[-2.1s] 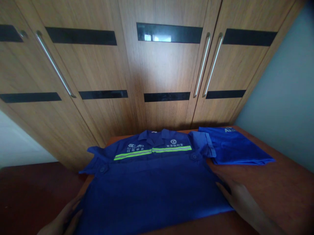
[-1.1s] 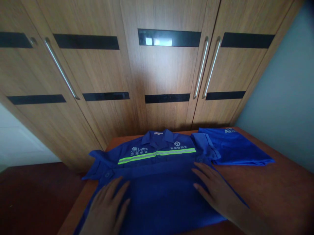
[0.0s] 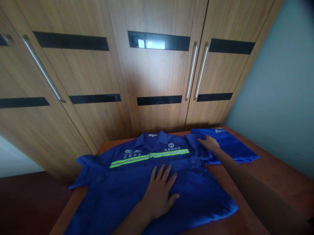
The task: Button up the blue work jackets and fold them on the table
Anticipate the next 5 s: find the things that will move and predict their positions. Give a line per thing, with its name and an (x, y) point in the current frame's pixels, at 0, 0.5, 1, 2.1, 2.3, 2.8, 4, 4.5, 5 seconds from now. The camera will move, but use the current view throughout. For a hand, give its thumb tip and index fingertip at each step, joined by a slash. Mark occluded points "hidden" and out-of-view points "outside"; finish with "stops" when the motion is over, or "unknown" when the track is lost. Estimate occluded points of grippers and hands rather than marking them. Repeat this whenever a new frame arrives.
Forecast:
right hand: (199, 140)/(203, 140) (202, 133)/(200, 132) (199, 176)/(185, 166) (183, 152)/(181, 146) (174, 148)/(174, 139) (172, 148)/(173, 141) (171, 160)/(174, 151) unknown

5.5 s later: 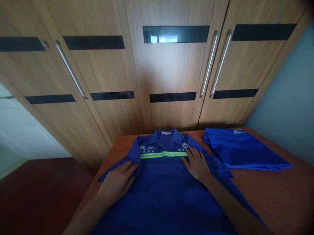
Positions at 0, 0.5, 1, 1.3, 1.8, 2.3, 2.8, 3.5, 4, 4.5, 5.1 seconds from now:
left hand: (132, 172)/(137, 165) (142, 172)/(143, 168) (117, 166)/(120, 165) (117, 180)/(128, 162) (108, 155)/(110, 157) (112, 154)/(114, 154) (113, 151)/(116, 150) (126, 184)/(138, 173) (138, 193)/(143, 172) (138, 193)/(143, 172) (135, 164)/(136, 156)
right hand: (183, 158)/(186, 149) (183, 158)/(186, 149) (177, 157)/(178, 151) (138, 177)/(136, 176) (126, 167)/(126, 163) (113, 172)/(117, 171) (122, 161)/(121, 160) (140, 145)/(137, 137) (138, 163)/(135, 154) (190, 152)/(188, 142) (194, 147)/(193, 140)

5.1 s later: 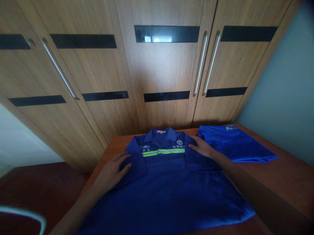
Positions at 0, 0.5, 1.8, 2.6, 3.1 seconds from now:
blue work jacket with reflective stripe: (161, 180) (161, 176) (161, 183) (161, 186) (160, 187)
left hand: (131, 164)/(132, 156) (137, 142)/(137, 145) (113, 179)/(123, 180) (169, 192)/(170, 172) (169, 192)/(169, 173)
right hand: (189, 145)/(188, 138) (185, 138)/(185, 139) (214, 176)/(197, 173) (178, 187)/(174, 167) (197, 160)/(196, 150)

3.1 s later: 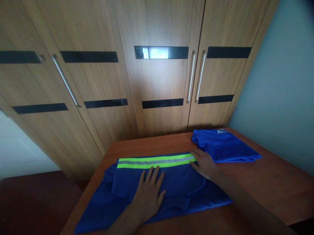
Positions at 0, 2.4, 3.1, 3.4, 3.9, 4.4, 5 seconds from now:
blue work jacket with reflective stripe: (157, 188) (153, 186) (151, 184) (149, 184) (150, 186) (146, 186) (145, 188)
left hand: (166, 191)/(166, 174) (142, 160)/(150, 160) (140, 168)/(144, 166) (138, 168)/(143, 166) (138, 170)/(139, 165) (135, 170)/(139, 170) (130, 173)/(127, 166)
right hand: (192, 162)/(191, 153) (149, 150)/(153, 146) (174, 154)/(174, 152) (166, 160)/(166, 157) (168, 165)/(174, 150) (178, 203)/(168, 175) (181, 212)/(169, 187)

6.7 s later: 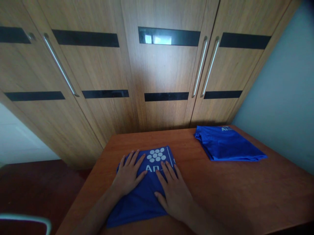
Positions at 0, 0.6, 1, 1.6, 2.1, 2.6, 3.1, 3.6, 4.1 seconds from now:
blue work jacket with reflective stripe: (146, 185) (146, 185) (149, 184) (163, 192) (208, 161) (227, 141) stops
right hand: (156, 193)/(156, 170) (176, 172)/(178, 158) (172, 173)/(174, 164) (185, 177)/(183, 170) (221, 152)/(220, 145) unknown

